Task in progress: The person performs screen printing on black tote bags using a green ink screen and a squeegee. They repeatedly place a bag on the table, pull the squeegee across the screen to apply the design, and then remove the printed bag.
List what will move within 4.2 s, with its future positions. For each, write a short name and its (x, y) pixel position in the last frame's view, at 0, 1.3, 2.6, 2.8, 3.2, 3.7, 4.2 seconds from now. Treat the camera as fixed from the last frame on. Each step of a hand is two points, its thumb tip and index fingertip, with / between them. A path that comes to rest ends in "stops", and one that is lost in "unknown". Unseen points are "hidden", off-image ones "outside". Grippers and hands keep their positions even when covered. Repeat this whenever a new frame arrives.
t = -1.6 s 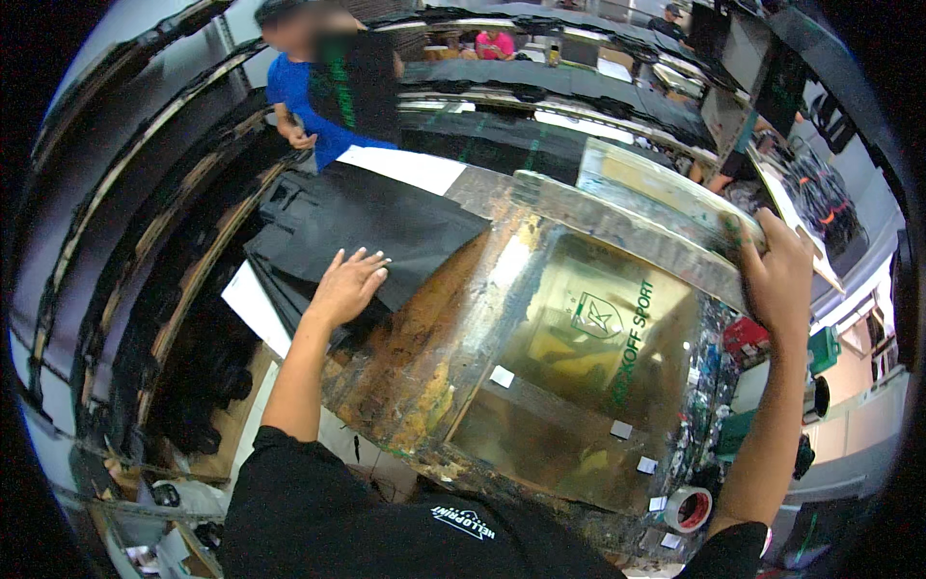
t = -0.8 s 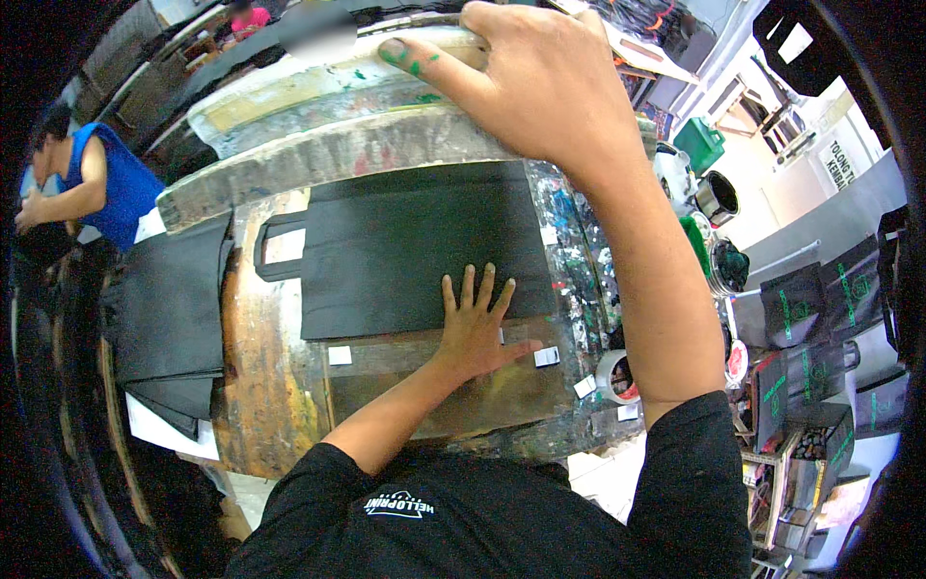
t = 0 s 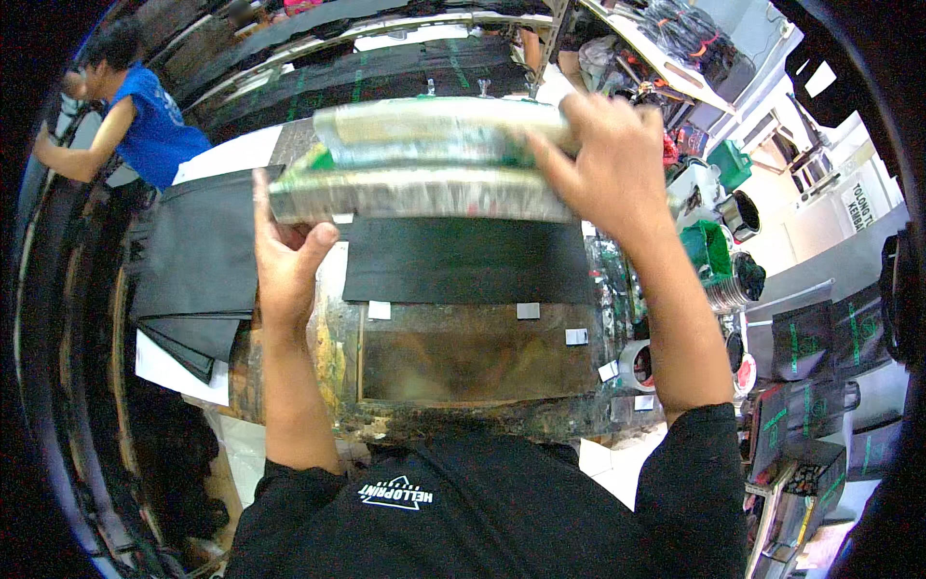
wooden screen printing frame with green ink: (427, 193) (466, 218) (470, 209) (470, 209) (470, 209) (470, 209) (465, 217)
wooden squeegee: (449, 130) (458, 170) (459, 141) (456, 166) (460, 240) (461, 285) (453, 310)
left hand: (350, 223)/(315, 184) (394, 352)/(342, 302) (437, 146)/(401, 141) (434, 172)/(398, 168) (437, 249)/(395, 242) (439, 305)/(400, 282) (381, 349)/(347, 311)
right hand: (521, 144)/(570, 120) (518, 192)/(519, 158) (503, 156)/(503, 127) (507, 180)/(504, 151) (525, 246)/(517, 221) (529, 296)/(527, 274) (507, 345)/(525, 304)

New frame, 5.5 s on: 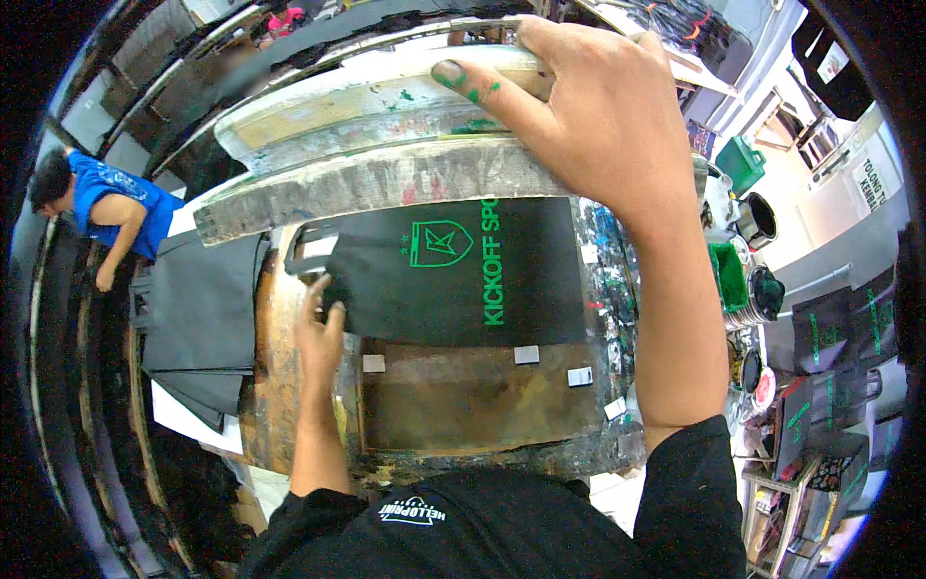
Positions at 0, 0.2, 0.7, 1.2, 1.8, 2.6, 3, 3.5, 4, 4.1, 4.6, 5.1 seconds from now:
wooden screen printing frame with green ink: (427, 174) (384, 163) (378, 176) (410, 168) (405, 161) (404, 193) (403, 178) (382, 244) (448, 248) (448, 250) (456, 261) (456, 257)
wooden squeegee: (398, 104) (383, 89) (379, 96) (410, 94) (409, 105) (397, 122) (388, 117) (387, 167) (450, 293) (452, 314) (446, 236) (434, 150)
black tote bag: (451, 272) (394, 265) (231, 265) (223, 263) (223, 263) hidden hidden hidden hidden hidden hidden hidden
black tote bag: (203, 304) (203, 304) (203, 304) (203, 304) (189, 310) (447, 265) (462, 266) (315, 258) stops
left hand: (336, 305)/(325, 276) (261, 273)/(258, 251) (165, 329)/(156, 320) (253, 357)/(230, 340) (223, 332)/(222, 322) (540, 365)/(532, 297) (556, 381)/(542, 310) (326, 296)/(284, 240) (397, 382)/(341, 346) (398, 383)/(341, 345) (396, 395)/(340, 352) (392, 399)/(335, 359)
right hand: (455, 75)/(534, 60) (454, 69)/(530, 57) (490, 73)/(548, 59) (523, 79)/(566, 58) (525, 78)/(566, 56) (460, 95)/(541, 87) (445, 65)/(555, 88) (485, 169)/(550, 139) (531, 323)/(536, 282) (531, 338)/(535, 297) (524, 249)/(514, 212) (488, 160)/(483, 126)

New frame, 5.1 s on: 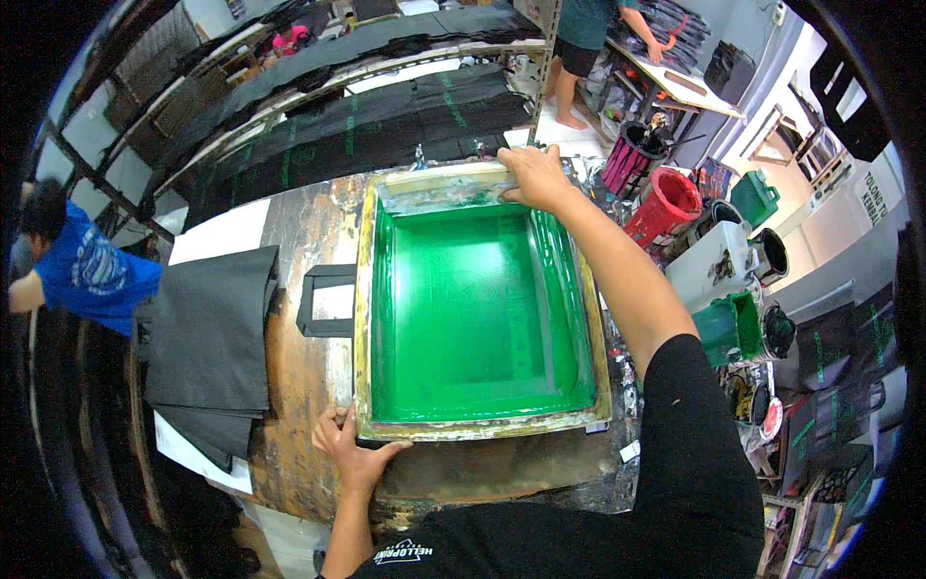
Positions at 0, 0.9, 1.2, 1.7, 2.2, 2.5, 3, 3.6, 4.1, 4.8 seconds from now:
wooden screen printing frame with green ink: (475, 301) (482, 310) (482, 310) (482, 310) (482, 310) (478, 311) (460, 340) (431, 220) (417, 219) (449, 210)
wooden squeegee: (451, 187) (466, 207) (470, 257) (482, 366) (474, 397) (471, 406) (450, 318) (438, 163) (420, 157) (440, 152)
black tote bag: (326, 301) (326, 301) (326, 301) (326, 301) (326, 301) (326, 301) (326, 301) (477, 308) (280, 316) (146, 291)
left hand: (409, 444)/(350, 403) (444, 215)/(408, 211) (447, 265)/(408, 261) (458, 379)/(415, 374) (438, 433)/(388, 389) (397, 432)/(361, 406) (327, 382)/(261, 343) (366, 358)/(343, 328) (180, 365)/(170, 349) (253, 391)/(229, 369)
right hand: (507, 199)/(503, 162) (517, 221)/(512, 189) (527, 265)/(521, 234) (548, 366)/(544, 347) (542, 406)/(547, 381) (533, 422)/(547, 391) (535, 327)/(601, 285) (529, 126)/(617, 148) (551, 137)/(612, 127) (577, 147)/(630, 134)

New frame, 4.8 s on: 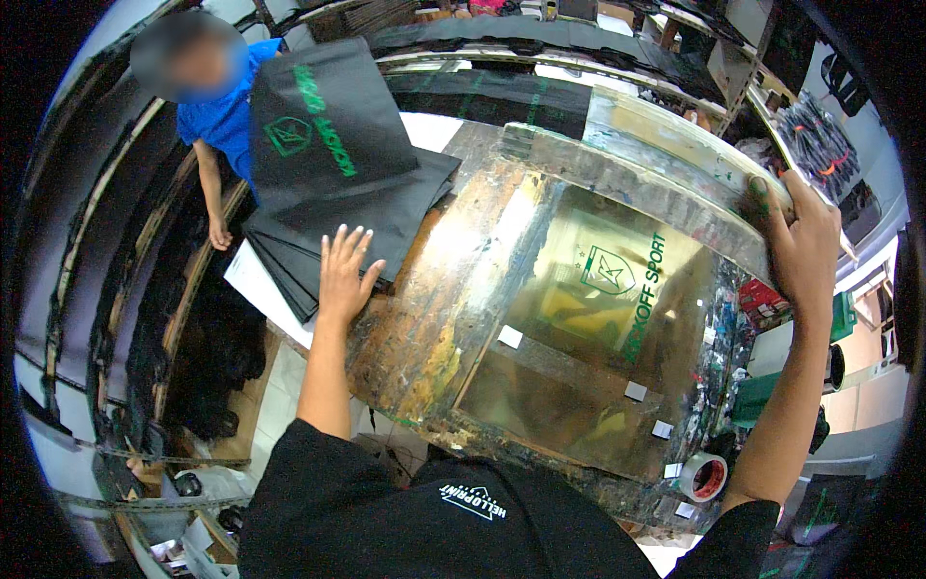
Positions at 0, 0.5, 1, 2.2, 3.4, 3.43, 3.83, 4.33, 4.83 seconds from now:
wooden screen printing frame with green ink: (644, 195) (643, 193) (627, 199) (656, 202) (613, 278) (611, 286) (608, 288) (618, 284) (618, 284)
wooden squeegee: (677, 149) (679, 149) (669, 155) (695, 163) (601, 286) (604, 274) (626, 194) (623, 191) (627, 207)
black tote bag: (369, 214) (354, 202) (410, 217) (617, 295) (492, 221) stops
left hand: (378, 263)/(365, 234) (374, 259)/(367, 241) (454, 259)/(450, 252) (647, 377)/(639, 328) (500, 376)/(475, 310) (499, 377)/(475, 310) (498, 379)/(470, 316) (598, 202)/(584, 155) (608, 201)/(582, 185)
right hand: (760, 186)/(784, 197) (760, 187)/(784, 200) (748, 190)/(774, 199) (748, 169)/(777, 207) (656, 328)/(667, 298) (658, 318)/(668, 289) (665, 225)/(674, 197) (664, 219)/(671, 193) (661, 237)/(669, 209)

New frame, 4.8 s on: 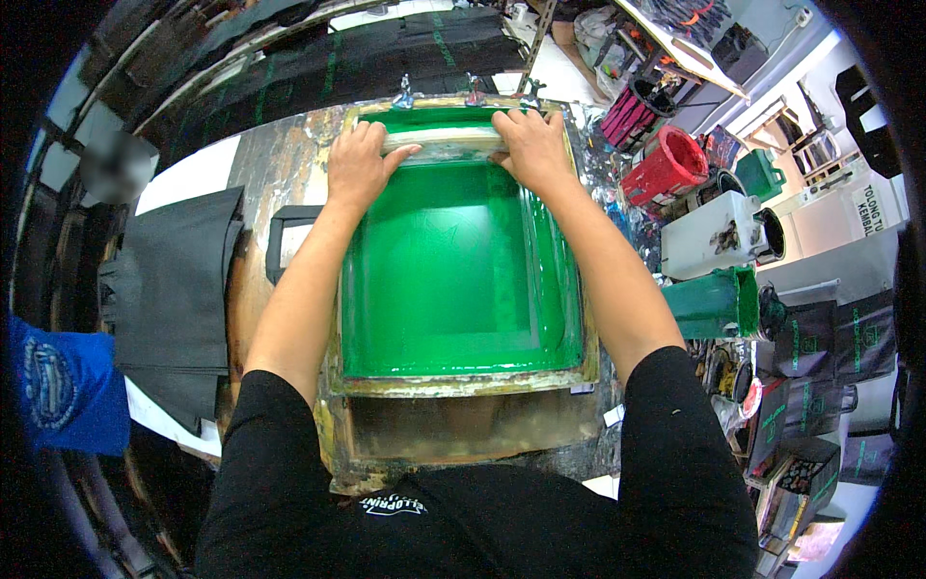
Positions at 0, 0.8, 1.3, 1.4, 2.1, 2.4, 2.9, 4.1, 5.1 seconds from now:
wooden screen printing frame with green ink: (457, 249) (457, 249) (457, 249) (457, 246) (433, 273) (425, 188) (419, 158) (414, 138) (411, 136)
wooden squeegee: (441, 143) (454, 317) (441, 354) (446, 360) (430, 259) (436, 131) (429, 76) (413, 56) (407, 52)
black tote bag: (289, 239) (289, 239) (289, 239) (289, 239) (289, 239) (289, 239) (459, 256) (191, 309) (154, 538)
left hand: (414, 148)/(376, 145) (424, 330)/(377, 328) (400, 390)/(342, 340) (377, 385)/(328, 344) (285, 328)/(232, 289) (318, 283)/(258, 247) (343, 319)/(297, 281) (167, 399)/(151, 416) (175, 334)/(172, 317)
right hand: (500, 157)/(497, 122) (531, 321)/(523, 294) (519, 368)/(529, 342) (515, 376)/(527, 348) (521, 289)/(602, 234) (547, 109)/(645, 131) (547, 52)/(639, 83) (582, 62)/(653, 67) (576, 59)/(641, 59)

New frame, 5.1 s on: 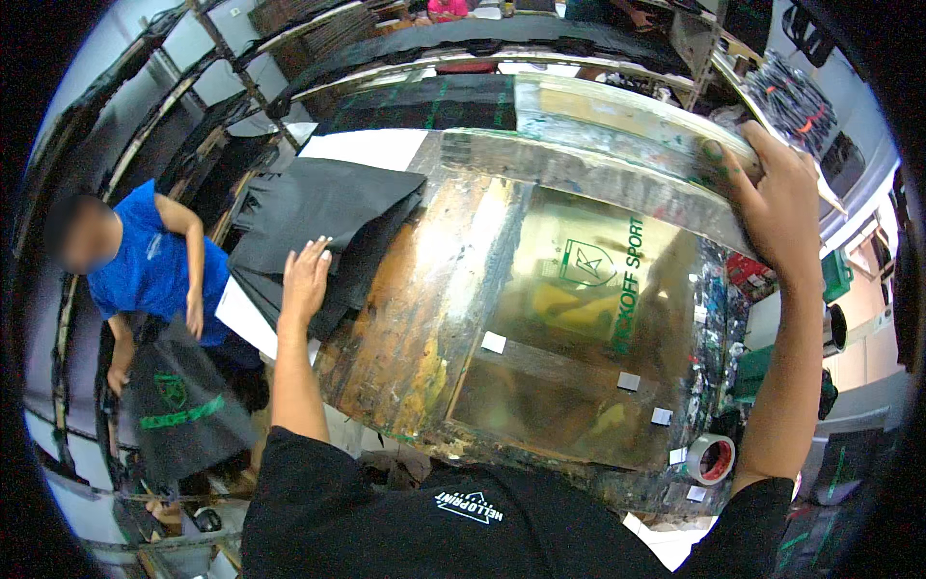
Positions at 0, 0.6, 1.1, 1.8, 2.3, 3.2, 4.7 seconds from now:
wooden screen printing frame with green ink: (596, 177) (619, 195) (650, 197) (591, 261) (595, 270) (592, 282) (597, 284)
wooden squeegee: (629, 119) (645, 142) (659, 142) (615, 226) (594, 302) (599, 205) (603, 213)
black tote bag: (330, 232) (546, 263) (588, 291) (467, 227) stops
left hand: (325, 255)/(324, 242) (595, 388)/(610, 317) (655, 418)/(660, 345) (501, 265)/(472, 217) (499, 368)/(461, 312) (495, 381)/(458, 325) (585, 208)/(553, 195)
right hand: (716, 149)/(749, 156) (710, 158)/(738, 143) (702, 137)/(742, 168) (669, 262)/(713, 241) (650, 346)/(669, 311) (651, 237)/(657, 207) (644, 236)/(647, 206)

